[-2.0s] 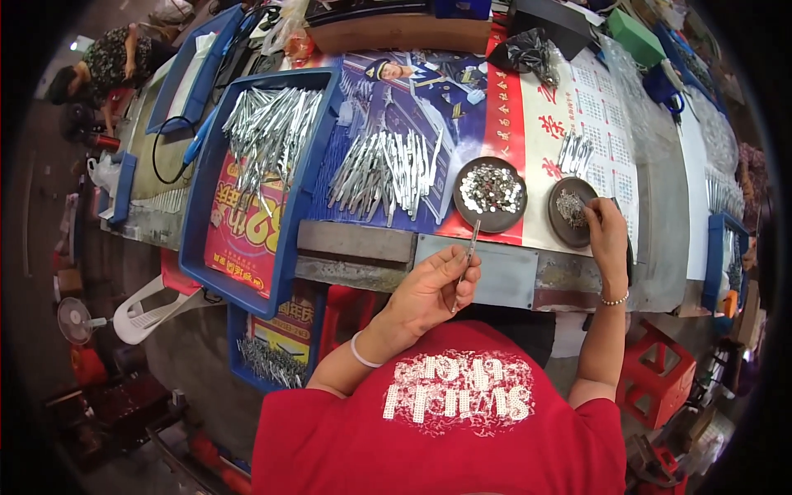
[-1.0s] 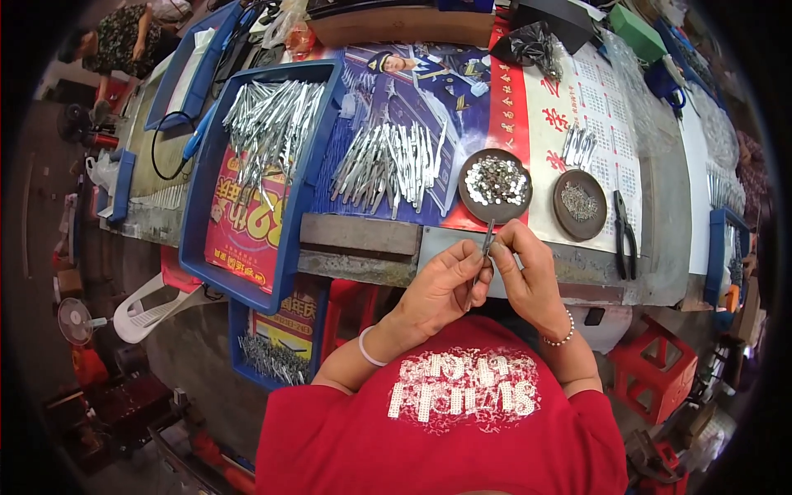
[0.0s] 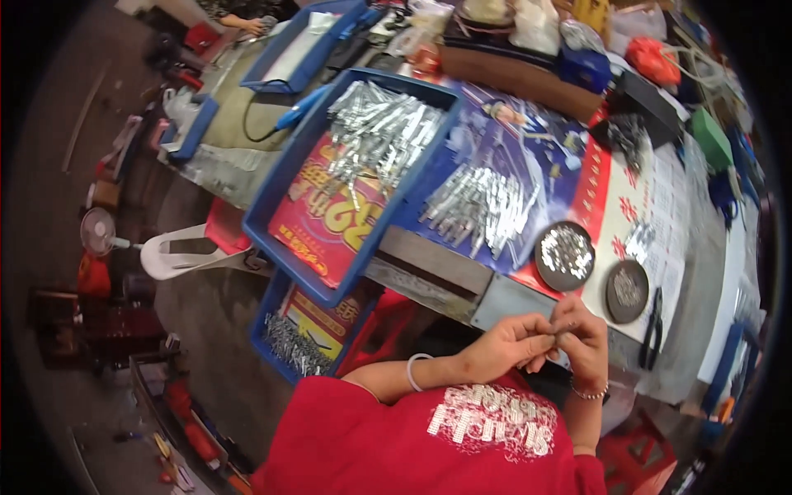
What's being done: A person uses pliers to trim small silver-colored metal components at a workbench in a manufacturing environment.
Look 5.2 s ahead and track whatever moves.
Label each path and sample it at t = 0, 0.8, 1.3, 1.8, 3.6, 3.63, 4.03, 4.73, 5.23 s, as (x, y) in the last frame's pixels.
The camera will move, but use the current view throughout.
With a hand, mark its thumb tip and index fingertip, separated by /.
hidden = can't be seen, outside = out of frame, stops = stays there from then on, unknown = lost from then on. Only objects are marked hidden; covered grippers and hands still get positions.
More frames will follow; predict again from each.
thin silver metal strip: (553, 329) (522, 305) (515, 298) (542, 289) (554, 314) (558, 313) (557, 305) (553, 320) (554, 320)
left hand: (549, 339)/(552, 344) (519, 316)/(529, 310) (517, 309)/(524, 300) (536, 293)/(543, 285) (547, 322)/(560, 306) (550, 324)/(564, 307) (549, 318)/(563, 297) (542, 333)/(559, 316) (543, 331)/(550, 322)
right hand: (556, 338)/(555, 333) (586, 202)/(588, 198) (598, 208)/(602, 204) (551, 300)/(554, 295) (556, 318)/(564, 316) (557, 320)/(567, 319) (557, 309)/(562, 312) (550, 321)/(544, 324) (590, 290)/(623, 270)

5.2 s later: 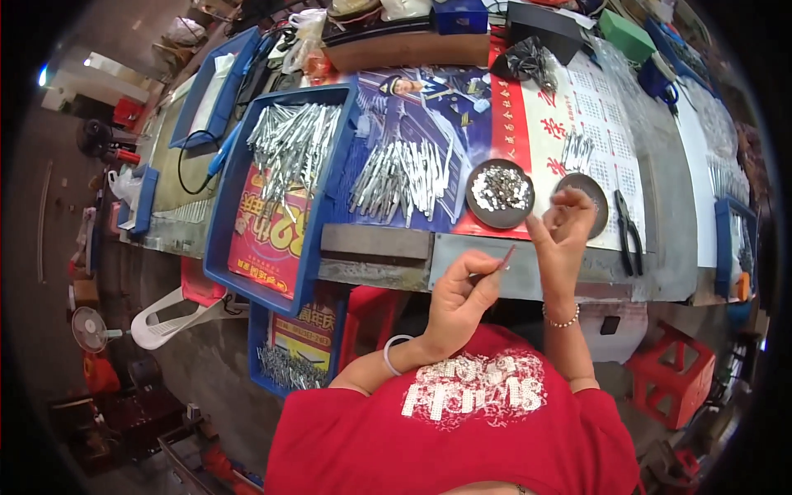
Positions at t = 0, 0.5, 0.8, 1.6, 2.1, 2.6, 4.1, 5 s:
thin silver metal strip: (501, 264) (487, 275) (485, 277) (510, 271) (505, 269) (496, 275) (500, 277) (511, 290)
left hand: (494, 279)/(498, 267) (479, 291)/(479, 280) (482, 290)/(485, 273) (496, 294)/(505, 275) (490, 288)/(502, 270) (483, 290)/(488, 276) (490, 291)/(490, 279) (498, 298)/(507, 287)
right hand: (534, 223)/(561, 191) (509, 252)/(511, 246) (482, 286)/(492, 279) (501, 272)/(507, 282) (492, 283)/(494, 285) (493, 283)/(497, 294) (496, 275)/(503, 285) (520, 275)/(517, 292)

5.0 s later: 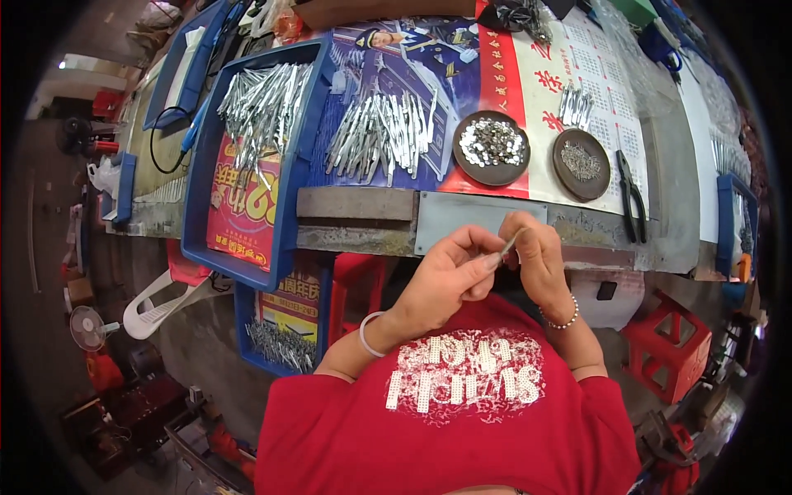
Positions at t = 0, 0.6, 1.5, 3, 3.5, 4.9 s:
black pliers: (630, 193) (630, 193) (630, 193) (477, 189) (445, 201) (471, 227)
thin silver metal strip: (506, 249) (491, 247) (528, 245) (423, 192) (405, 201) (412, 207)
left hand: (492, 259)/(501, 246) (488, 267)/(492, 236) (513, 258)/(522, 247) (403, 200)/(404, 191) (406, 206)/(408, 198) (405, 205)/(413, 210)
right hand: (517, 232)/(513, 252) (494, 243)/(502, 249) (578, 216)/(573, 220) (457, 222)/(454, 213) (462, 224)/(461, 206) (497, 280)/(486, 234)

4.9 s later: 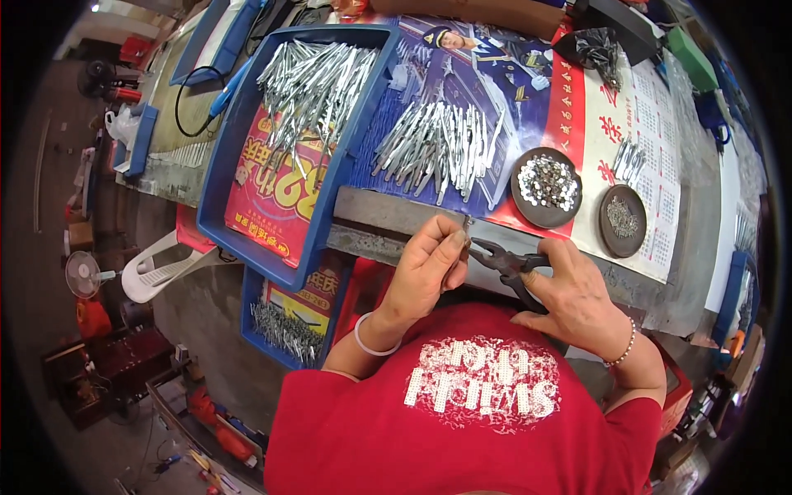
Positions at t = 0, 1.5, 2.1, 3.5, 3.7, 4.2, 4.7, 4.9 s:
black pliers: (512, 265) (508, 272) (512, 274) (506, 271) (510, 274) (629, 264) (650, 270) (650, 270)
thin silver metal strip: (465, 239) (468, 243) (463, 237) (467, 242) (470, 245) (461, 232) (510, 258) (524, 256)
left hand: (459, 236)/(465, 242) (465, 243)/(466, 249) (459, 237)/(460, 243) (462, 242)/(463, 250) (468, 244)/(467, 249) (456, 232)/(462, 231) (507, 260)/(517, 244) (521, 263)/(531, 242)
right hand: (527, 322)/(529, 278) (525, 319)/(529, 287) (520, 331)/(529, 298) (519, 315)/(526, 292) (523, 316)/(528, 293) (612, 295)/(620, 279) (615, 272)/(625, 258) (535, 268)/(534, 259)

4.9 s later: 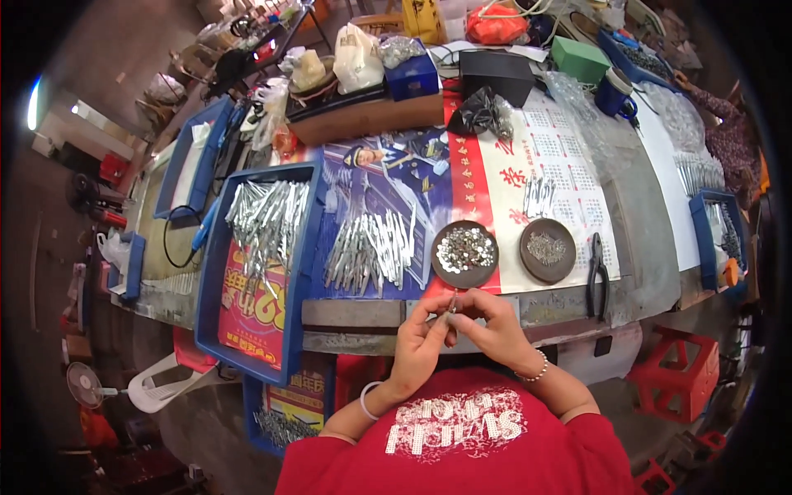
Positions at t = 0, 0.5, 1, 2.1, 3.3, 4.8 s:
thin silver metal strip: (449, 312) (437, 296) (431, 306) (456, 313) (452, 328) hidden
left hand: (448, 318)/(452, 300) (434, 317)/(433, 294) (433, 324)/(429, 307) (449, 333)/(449, 318) (438, 336)/(450, 330) (279, 430)/(278, 428)
right hand: (461, 318)/(460, 312) (433, 300)/(441, 305) (430, 309)/(435, 310) (465, 302)/(466, 297) (469, 287)/(462, 319) (386, 383)/(404, 370)

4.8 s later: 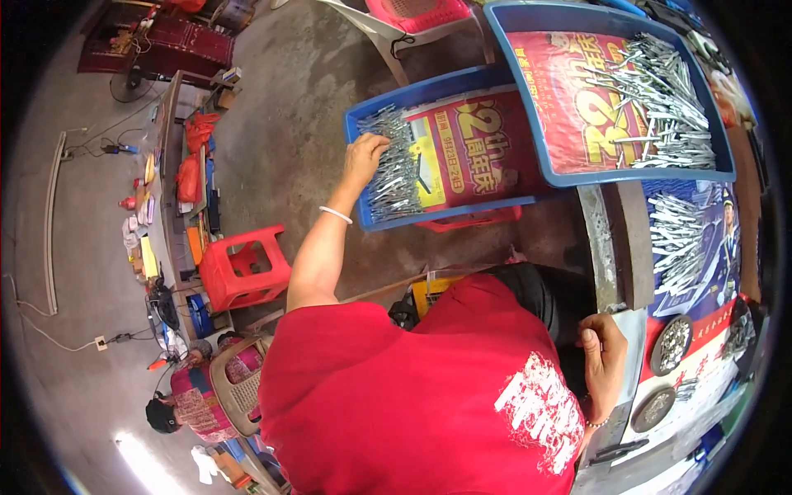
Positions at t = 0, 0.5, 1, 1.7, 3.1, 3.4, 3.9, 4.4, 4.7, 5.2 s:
black pliers: (619, 450) (619, 450) (619, 450) (624, 449) (640, 474) (639, 466) (648, 448) (662, 431) (660, 401) (662, 381)
thin silver metal strip: (691, 282) (691, 282) (691, 282) (691, 282) (691, 282) (692, 292) (696, 317) (671, 277) (660, 283) (663, 312)
left hand: (384, 145)/(386, 143) (452, 138)/(463, 126) unknown
right hand: (587, 327)/(589, 330) (571, 340)/(577, 330) (613, 410)/(616, 407) (608, 447)/(620, 458) (619, 465)/(623, 458) (620, 464)/(621, 448) (625, 444)/(633, 433) (644, 412)/(654, 408) (639, 399)/(647, 390) (636, 382)/(646, 374)

